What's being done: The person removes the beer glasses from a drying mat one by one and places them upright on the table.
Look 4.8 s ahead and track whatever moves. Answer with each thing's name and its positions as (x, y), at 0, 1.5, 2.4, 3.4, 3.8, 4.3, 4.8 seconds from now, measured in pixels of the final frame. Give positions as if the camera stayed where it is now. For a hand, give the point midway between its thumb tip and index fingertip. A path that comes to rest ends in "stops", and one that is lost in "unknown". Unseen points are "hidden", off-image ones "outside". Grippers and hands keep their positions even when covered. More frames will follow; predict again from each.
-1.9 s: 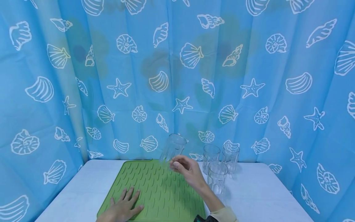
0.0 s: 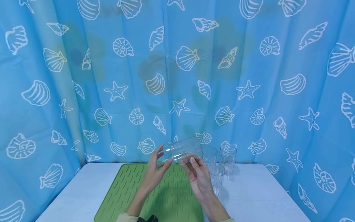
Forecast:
clear glass beer mug: (183, 150) (182, 151) (181, 153) (183, 157) (183, 158) (180, 157) (189, 152)
left hand: (171, 150) (171, 149) (171, 147) (172, 149) (172, 149) (162, 149) (152, 162)
right hand: (194, 155) (195, 156) (185, 153) (182, 163) (183, 164) (189, 162) (201, 160)

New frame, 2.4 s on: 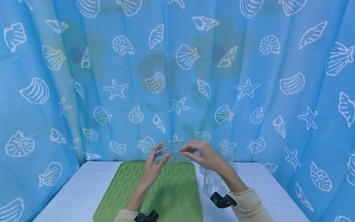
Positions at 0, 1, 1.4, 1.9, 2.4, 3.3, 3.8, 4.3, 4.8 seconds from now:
clear glass beer mug: (181, 151) (182, 155) (182, 156) (179, 155) (189, 150) (215, 146) (229, 149) (236, 161) (234, 175)
left hand: (170, 146) (171, 147) (171, 148) (162, 147) (151, 161) (143, 192) stops
right hand: (184, 151) (181, 161) (182, 162) (188, 161) (201, 158) (227, 156) (238, 159) (244, 167) (242, 180)

